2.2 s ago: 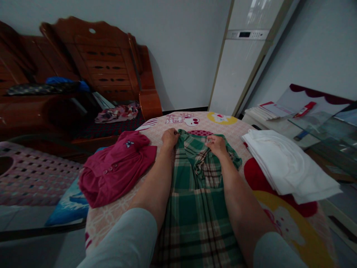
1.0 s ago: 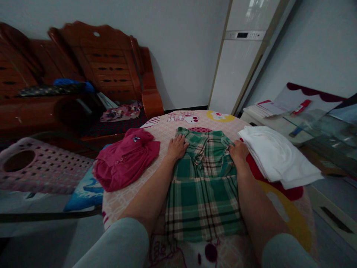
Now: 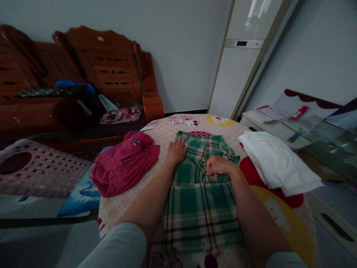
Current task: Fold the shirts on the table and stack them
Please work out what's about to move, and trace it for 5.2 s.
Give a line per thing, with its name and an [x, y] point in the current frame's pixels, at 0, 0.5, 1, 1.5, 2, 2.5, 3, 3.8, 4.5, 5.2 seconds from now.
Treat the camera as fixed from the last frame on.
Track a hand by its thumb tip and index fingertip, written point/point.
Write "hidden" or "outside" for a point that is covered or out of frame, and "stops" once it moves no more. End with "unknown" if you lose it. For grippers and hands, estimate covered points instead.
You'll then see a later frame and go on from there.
left hand: [186, 147]/[185, 140] [185, 145]/[182, 138] [189, 146]/[189, 139] [188, 145]/[186, 138] [203, 145]/[205, 141] [214, 148]/[215, 151] [209, 162]/[221, 158] [218, 155]/[218, 160] [206, 142]/[209, 141] [218, 141]/[214, 139]
right hand: [208, 175]/[212, 175] [205, 165]/[211, 169] [207, 143]/[208, 143] [237, 143]/[235, 143] [224, 166]/[222, 166] [214, 170]/[207, 170] [230, 153]/[228, 157] [230, 156]/[228, 157] [224, 156]/[225, 158] [223, 158]/[225, 160]

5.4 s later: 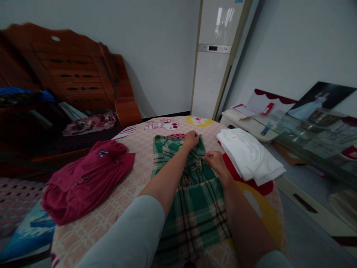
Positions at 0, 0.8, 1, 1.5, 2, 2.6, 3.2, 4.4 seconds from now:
green plaid shirt: [191, 188] [189, 189] [189, 189] [182, 191] [184, 190] [184, 190] [185, 190] [189, 190]
left hand: [196, 137]/[197, 136] [196, 132]/[195, 137] [194, 135]/[194, 135] [179, 137]/[180, 137] [179, 152]/[181, 145] [171, 143]/[176, 144] [188, 148]/[191, 145] [198, 161]/[200, 153]
right hand: [202, 157]/[204, 160] [203, 158]/[203, 158] [202, 159]/[201, 156] [204, 158]/[203, 154] [204, 158]/[203, 154] [204, 158]/[203, 155] [204, 158]/[203, 155] [200, 132]/[196, 131]

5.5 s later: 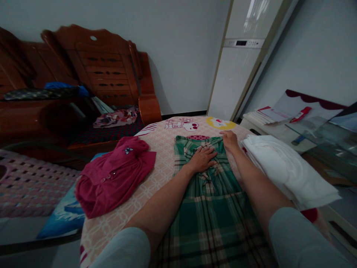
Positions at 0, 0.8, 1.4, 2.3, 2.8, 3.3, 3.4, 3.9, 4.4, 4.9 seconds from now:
green plaid shirt: [207, 197] [207, 197] [207, 196] [207, 198] [208, 198] [210, 199] [209, 196] [207, 172] [204, 170] [203, 167]
left hand: [216, 163]/[217, 154] [213, 159]/[214, 151] [212, 160]/[214, 151] [190, 210]/[191, 200] [191, 212]/[187, 205] [191, 202]/[191, 200] [191, 189]/[192, 186] [187, 141]/[190, 138] [190, 142]/[193, 139] [198, 157]/[200, 148]
right hand: [223, 136]/[218, 134] [221, 139]/[217, 138] [214, 148]/[209, 146] [227, 202]/[222, 192] [227, 204]/[230, 201] [238, 197]/[240, 198] [240, 187]/[242, 189] [227, 142]/[222, 141] [215, 145]/[212, 143] [213, 155]/[213, 148]

